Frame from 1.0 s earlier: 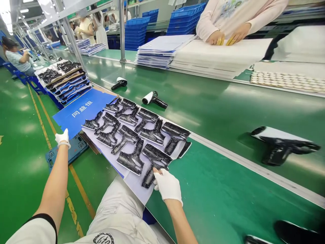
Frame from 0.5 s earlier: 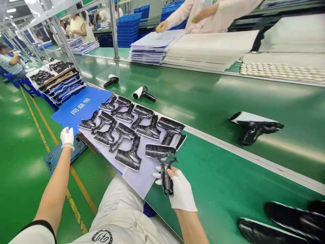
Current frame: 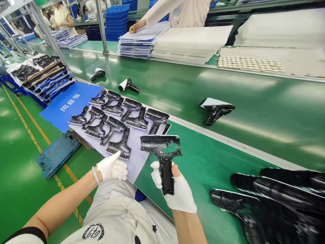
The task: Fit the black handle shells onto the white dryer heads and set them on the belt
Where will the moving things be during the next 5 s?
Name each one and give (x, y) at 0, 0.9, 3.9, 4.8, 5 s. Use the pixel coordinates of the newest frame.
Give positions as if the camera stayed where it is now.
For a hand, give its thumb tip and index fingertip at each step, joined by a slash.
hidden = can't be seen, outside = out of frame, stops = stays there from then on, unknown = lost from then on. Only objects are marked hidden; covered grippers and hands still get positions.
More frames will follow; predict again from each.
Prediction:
black and white dryer half shell: (163, 152) (160, 167) (166, 180) (173, 194) (170, 196)
black and white dryer half shell: (121, 146) (143, 156) (171, 168) (180, 181) (178, 184)
left hand: (120, 148)/(125, 163) (143, 158)/(148, 156) (167, 182)/(146, 138) (169, 211)/(160, 147) (169, 215)/(157, 147)
right hand: (175, 162)/(154, 166) (169, 183)/(168, 166) unknown

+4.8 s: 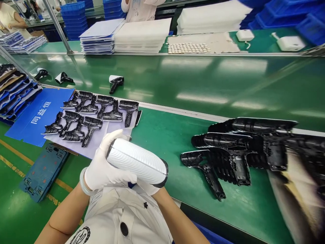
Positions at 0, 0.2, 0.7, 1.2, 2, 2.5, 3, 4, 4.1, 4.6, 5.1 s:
black and white dryer half shell: (136, 167) (140, 170) (137, 169) (134, 161) (135, 163) (123, 159) (114, 140) (155, 87) (152, 87) (140, 84) (140, 84)
black and white dryer half shell: hidden (145, 158) (142, 158) (141, 154) (141, 156) (122, 150) (117, 132) (154, 85) (152, 85) (139, 82) (139, 82)
black and white dryer half shell: (128, 108) (128, 108) (128, 108) (128, 108) (128, 108) (128, 108) (128, 108) (128, 108) (128, 108) (134, 108) (126, 125)
black and white dryer half shell: (114, 114) (114, 114) (114, 114) (114, 114) (114, 114) (114, 114) (114, 114) (114, 114) (114, 114) (96, 122) (110, 133)
left hand: (137, 182)/(123, 132) (137, 186)/(122, 133) (138, 185)/(124, 132) (150, 175)/(109, 127) (150, 186)/(115, 126) (133, 176)/(112, 125) (106, 130)/(116, 132) (114, 123)/(116, 125) (112, 119)/(114, 122) (92, 117)/(91, 116) (104, 128)/(111, 132)

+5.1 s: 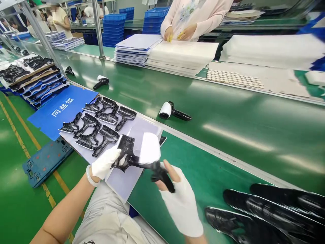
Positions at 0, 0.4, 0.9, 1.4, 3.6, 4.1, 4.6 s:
black and white dryer half shell: (151, 156) (135, 165) (154, 171) (143, 195) (156, 211) (165, 231) (155, 221)
black and white dryer half shell: (127, 155) (129, 178) (155, 179) (134, 197) (159, 195) (166, 207) (160, 204)
left hand: (123, 147)/(129, 153) (128, 159)/(140, 151) (127, 157)/(137, 163) (149, 215)/(143, 170) (122, 169)/(139, 162) (137, 197)/(141, 165) (150, 227)/(142, 164)
right hand: (160, 174)/(160, 159) (150, 177)/(141, 165) (140, 181)/(134, 172) (141, 186)/(120, 203) (135, 199)/(135, 204) unknown

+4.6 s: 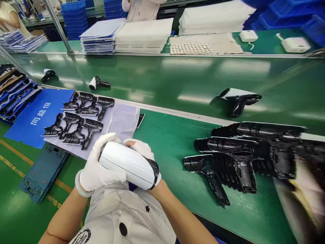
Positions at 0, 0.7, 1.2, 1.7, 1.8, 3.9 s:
black and white dryer half shell: (127, 171) (126, 167) (111, 155) (111, 145) (111, 141) (86, 87)
black and white dryer half shell: (131, 159) (131, 157) (116, 146) (113, 138) (113, 135) (86, 86)
black and white dryer half shell: (105, 104) (105, 104) (105, 104) (105, 104) (105, 104) (129, 105)
black and white dryer half shell: (89, 109) (89, 109) (89, 109) (89, 109) (89, 109) (71, 124)
left hand: (127, 178)/(115, 135) (131, 186)/(117, 134) (128, 181)/(117, 131) (115, 145)/(113, 128) (101, 129)/(110, 129) (69, 118)/(75, 119)
right hand: (127, 152)/(127, 155) (135, 131)/(132, 131) (135, 128)/(135, 127) (143, 150)/(143, 150) (133, 135)/(129, 136) (136, 112)/(135, 110)

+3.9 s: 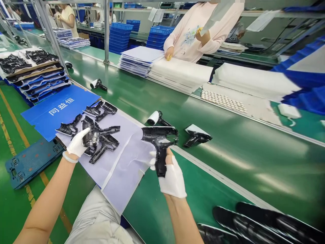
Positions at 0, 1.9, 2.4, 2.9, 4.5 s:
black and white dryer half shell: (160, 141) (139, 205) (152, 199) (151, 206) (143, 213)
black and white dryer half shell: (93, 134) (131, 208) (154, 188) (152, 188) (149, 199)
left hand: (92, 126)/(95, 126) (140, 223)/(138, 161) (134, 200)/(133, 161) (136, 204)/(133, 162) (144, 237)/(136, 165)

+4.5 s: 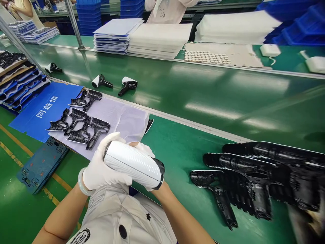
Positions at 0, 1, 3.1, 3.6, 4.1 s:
black and white dryer half shell: (132, 171) (125, 162) hidden (125, 87) (125, 87)
black and white dryer half shell: (136, 159) (129, 154) hidden (124, 85) (124, 85)
black and white dryer half shell: (79, 101) (79, 101) (79, 101) (77, 99) (55, 117)
left hand: (133, 186)/(119, 134) (130, 160)/(119, 133) (70, 114)/(73, 115) (78, 104)/(76, 105) (54, 117)/(47, 112)
right hand: (128, 155)/(127, 154) (139, 131)/(136, 132) unknown

